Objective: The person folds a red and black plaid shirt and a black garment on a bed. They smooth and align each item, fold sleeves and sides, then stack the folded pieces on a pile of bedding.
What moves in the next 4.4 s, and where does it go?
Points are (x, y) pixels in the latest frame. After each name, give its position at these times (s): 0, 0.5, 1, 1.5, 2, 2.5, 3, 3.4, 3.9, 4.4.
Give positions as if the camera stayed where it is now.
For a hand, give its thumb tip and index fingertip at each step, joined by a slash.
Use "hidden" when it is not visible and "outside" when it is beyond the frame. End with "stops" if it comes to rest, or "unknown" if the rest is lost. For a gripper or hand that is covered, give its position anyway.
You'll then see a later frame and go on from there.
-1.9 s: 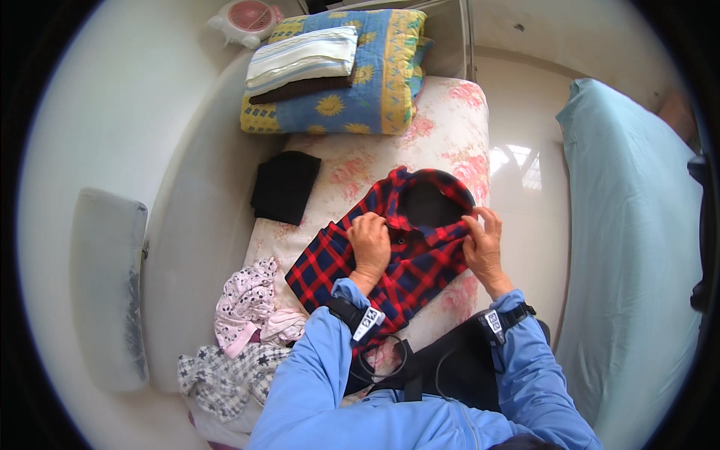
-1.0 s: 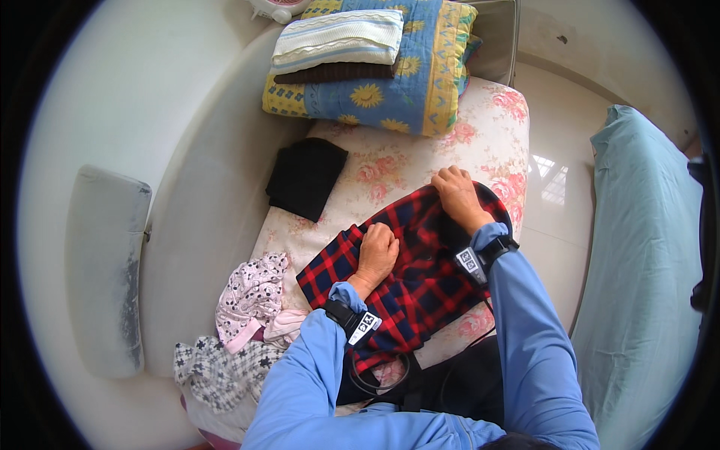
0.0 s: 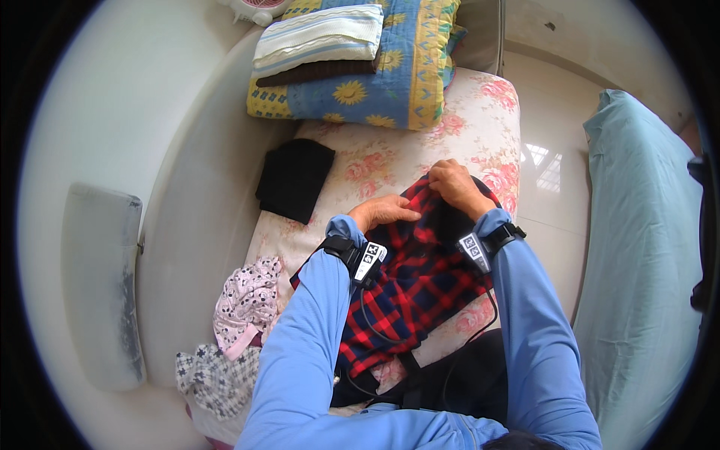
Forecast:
red and black plaid shirt: (407, 268) (402, 268) (406, 263) (392, 261) (383, 258) (389, 270) (388, 271) (386, 269) (350, 305) (350, 297)
left hand: (418, 216)/(412, 221) (406, 216)/(398, 202) (439, 218)/(425, 194) (443, 218)/(424, 202) (431, 226)/(433, 208) (372, 267)/(356, 281) (382, 275)/(368, 282) (369, 271)/(363, 276) (331, 296)/(330, 288) (319, 278)/(318, 290)
right hand: (431, 188)/(432, 184) (434, 185)/(434, 173) (509, 241)/(507, 245) (483, 227)/(489, 218) (431, 203)/(434, 197) (437, 211)/(441, 201) (438, 214)/(444, 204) (431, 217)/(437, 208) (350, 289)/(349, 287) (342, 315)/(339, 312)

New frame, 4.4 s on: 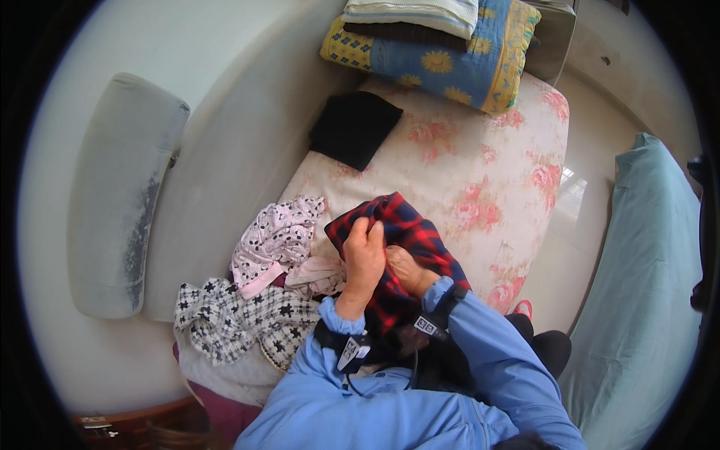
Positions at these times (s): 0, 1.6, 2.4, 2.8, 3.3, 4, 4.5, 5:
red and black plaid shirt: (396, 250) (390, 248) (390, 242) (389, 248) (393, 249) (398, 254) (459, 245) (459, 242)
left hand: (375, 222)/(370, 235) (395, 239)/(390, 239) (407, 239)/(402, 238) (398, 265)/(387, 262) (422, 272)/(412, 275) (358, 244)/(348, 239) (449, 217)/(438, 185) (416, 248)/(418, 237)
right hand: (378, 268)/(375, 265) (386, 237)/(382, 232) (391, 261)/(385, 256) (405, 278)/(401, 270) (415, 315)/(403, 312) (430, 260)/(436, 251) (456, 291)/(451, 297) (439, 270)/(435, 251)

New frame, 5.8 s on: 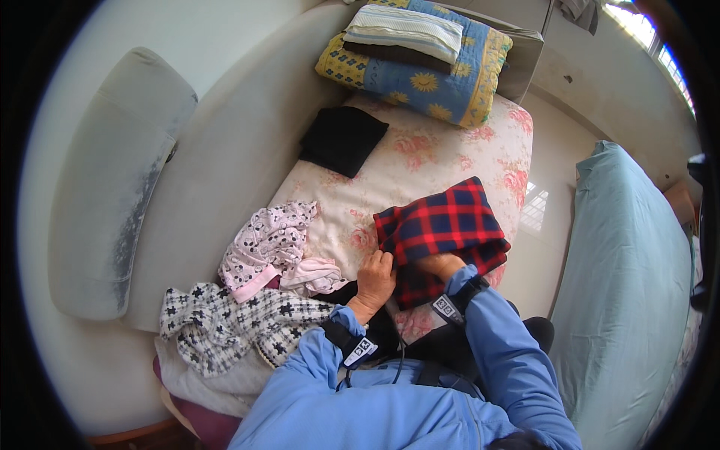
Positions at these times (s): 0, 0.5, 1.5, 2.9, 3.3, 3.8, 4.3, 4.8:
left hand: (392, 268)/(391, 262) (397, 279)/(395, 278) (455, 256)/(459, 249) (458, 264)/(467, 254) (464, 269)/(468, 254) (489, 254)/(496, 248) (476, 266)/(485, 251) (442, 265)/(440, 254)
right hand: (418, 277)/(418, 275) (416, 282)/(417, 281) (442, 263)/(444, 264) (478, 264)/(475, 257) (500, 239)/(495, 230) (499, 238)/(498, 233) (496, 255)/(496, 250) (463, 224)/(475, 202)

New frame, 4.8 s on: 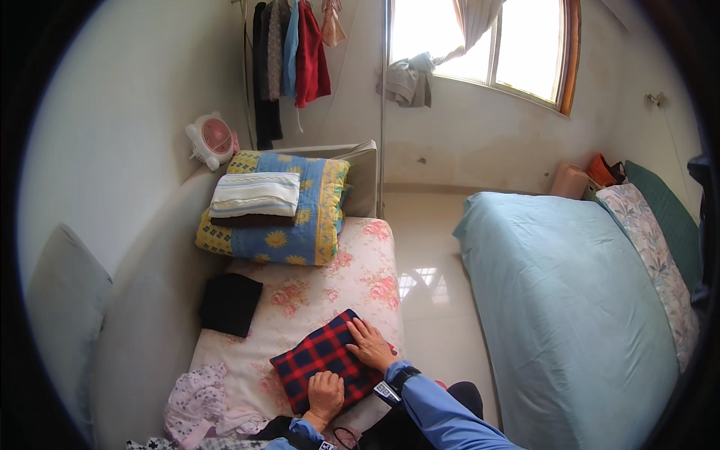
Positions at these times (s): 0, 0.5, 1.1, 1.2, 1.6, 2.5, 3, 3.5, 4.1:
left hand: (342, 383)/(337, 376) (321, 369)/(292, 362) (288, 376)/(276, 373) (278, 369)/(277, 371) (292, 390)/(287, 391) (316, 393)/(317, 388) (321, 398)/(321, 392) (319, 397)/(316, 397) (315, 400)/(305, 402)
right hand: (347, 345)/(350, 323) (332, 342)/(335, 320) (364, 344)/(376, 325) (369, 347)/(377, 327) (369, 398)/(361, 395) (332, 402)/(329, 391) (326, 394)/(319, 388) (328, 390)/(325, 385) (348, 373)/(344, 368)

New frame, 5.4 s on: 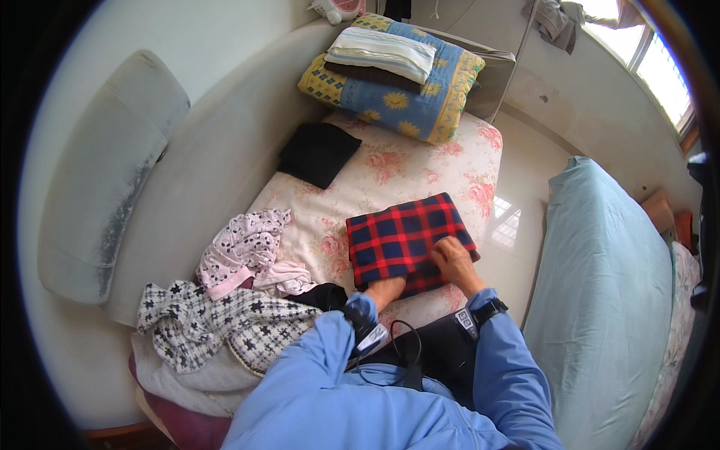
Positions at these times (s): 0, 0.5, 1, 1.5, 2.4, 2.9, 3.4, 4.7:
red and black plaid shirt: (409, 244) (406, 249) (407, 253) (406, 241) (412, 214) (405, 235) (404, 240) (397, 254)
left hand: (398, 279)/(392, 267) (369, 259)/(346, 245) (367, 258)/(367, 254) (362, 236)/(362, 232) (351, 195)/(357, 191) (342, 209)/(338, 202) (339, 220)/(344, 208) (342, 224)/(339, 225)
right hand: (434, 253)/(437, 247) (447, 249)/(464, 232) (451, 250)/(450, 252) (454, 252)/(451, 248) (478, 213)/(470, 211) (477, 234)/(472, 228) (473, 234)/(467, 227) (454, 234)/(452, 238)

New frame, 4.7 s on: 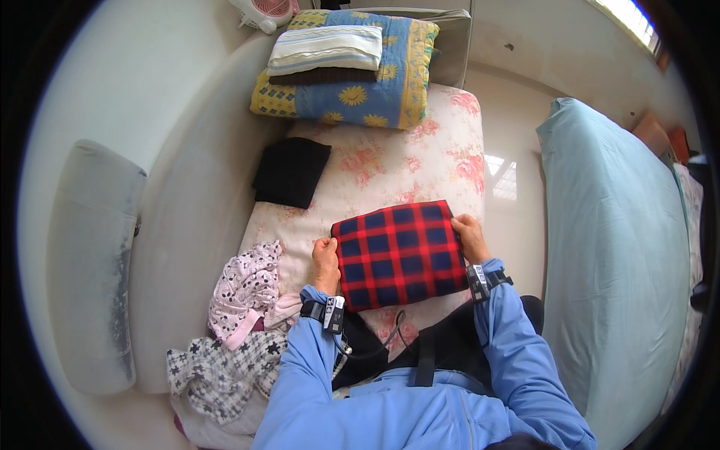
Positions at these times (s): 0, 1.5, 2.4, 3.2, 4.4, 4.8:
red and black plaid shirt: (398, 254) (403, 225) (398, 229) outside (320, 20) (342, 41)
left hand: (334, 238)/(332, 239) (384, 224)/(369, 205) (308, 265)/(293, 251) (318, 268)/(302, 251) stops
right hand: (451, 219)/(450, 224) (436, 217)/(442, 192) (446, 225)/(442, 218) outside (357, 17)/(357, 2) (389, 29)/(383, 33)

